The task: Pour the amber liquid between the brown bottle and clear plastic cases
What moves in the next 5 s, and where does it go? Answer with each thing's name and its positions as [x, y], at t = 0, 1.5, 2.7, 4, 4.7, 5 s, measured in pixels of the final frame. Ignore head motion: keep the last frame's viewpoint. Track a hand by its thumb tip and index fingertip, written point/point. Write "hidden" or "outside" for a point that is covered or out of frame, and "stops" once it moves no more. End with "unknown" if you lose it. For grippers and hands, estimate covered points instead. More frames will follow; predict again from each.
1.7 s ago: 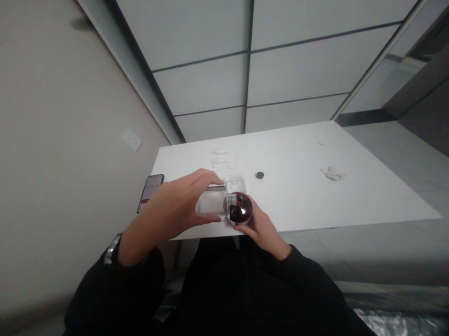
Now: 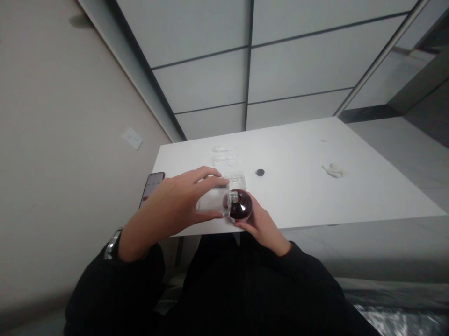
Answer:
clear square glass bottle: [213, 198] [216, 197] [218, 197] [224, 197] stops
left hand: [218, 209]/[225, 183] [219, 207]/[227, 183] [220, 206]/[230, 184] stops

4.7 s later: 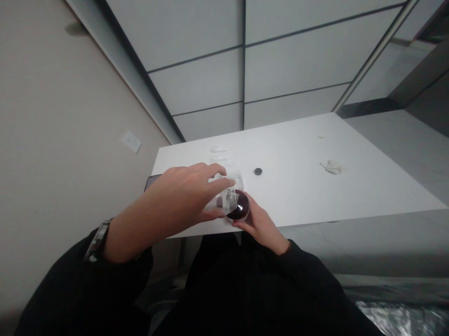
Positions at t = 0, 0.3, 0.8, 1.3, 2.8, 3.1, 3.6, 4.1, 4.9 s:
clear square glass bottle: [221, 198] [221, 197] [223, 197] [222, 197] [233, 198] [236, 199] [240, 199] [242, 201] [221, 198]
left hand: [219, 207]/[230, 185] [218, 207]/[228, 186] [224, 208]/[234, 189] [226, 208]/[226, 192] [230, 208]/[231, 194] [232, 208]/[233, 194] [235, 206]/[236, 196] [237, 200]/[238, 195] [241, 201]/[238, 196]

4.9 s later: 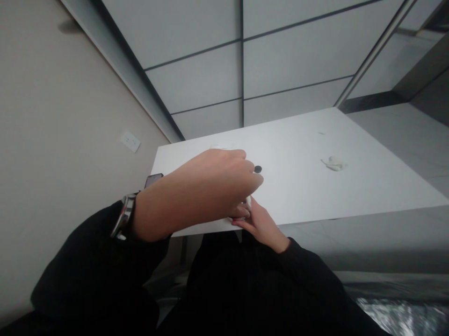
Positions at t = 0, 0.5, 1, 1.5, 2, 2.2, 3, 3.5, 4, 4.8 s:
clear square glass bottle: [219, 198] [208, 196] [199, 199] [199, 207] [202, 207] [202, 204] [213, 195] [213, 192] [215, 189] [224, 189]
left hand: [239, 201]/[236, 196] [215, 209]/[219, 188] [197, 213]/[192, 184] [197, 220]/[189, 193] [201, 224]/[192, 191] [200, 223]/[191, 189] [207, 211]/[199, 173] [211, 210]/[210, 168] [215, 209]/[221, 166] [224, 204]/[234, 165]

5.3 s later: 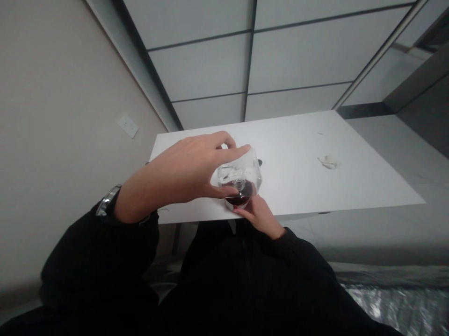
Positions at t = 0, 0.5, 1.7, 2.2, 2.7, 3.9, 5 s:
clear square glass bottle: [237, 173] [240, 174] [202, 175] [202, 171] hidden hidden [202, 172]
clear square glass bottle: [232, 171] [232, 171] [232, 171] [232, 171] [232, 171] [206, 168] [207, 200]
left hand: [235, 187]/[249, 152] [235, 187]/[250, 152] [201, 187]/[198, 163] [206, 182]/[200, 164] [226, 179]/[226, 153] [213, 183]/[210, 149] [206, 204]/[206, 188]

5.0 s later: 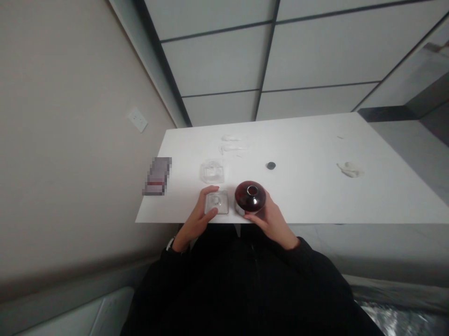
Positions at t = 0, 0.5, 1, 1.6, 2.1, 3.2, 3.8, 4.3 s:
left hand: [217, 207]/[216, 190] [216, 209]/[216, 191] [225, 214]/[215, 197] [227, 218]/[206, 178] [226, 218]/[213, 191] [222, 223]/[192, 196] [225, 211]/[209, 186] [223, 209]/[197, 192]

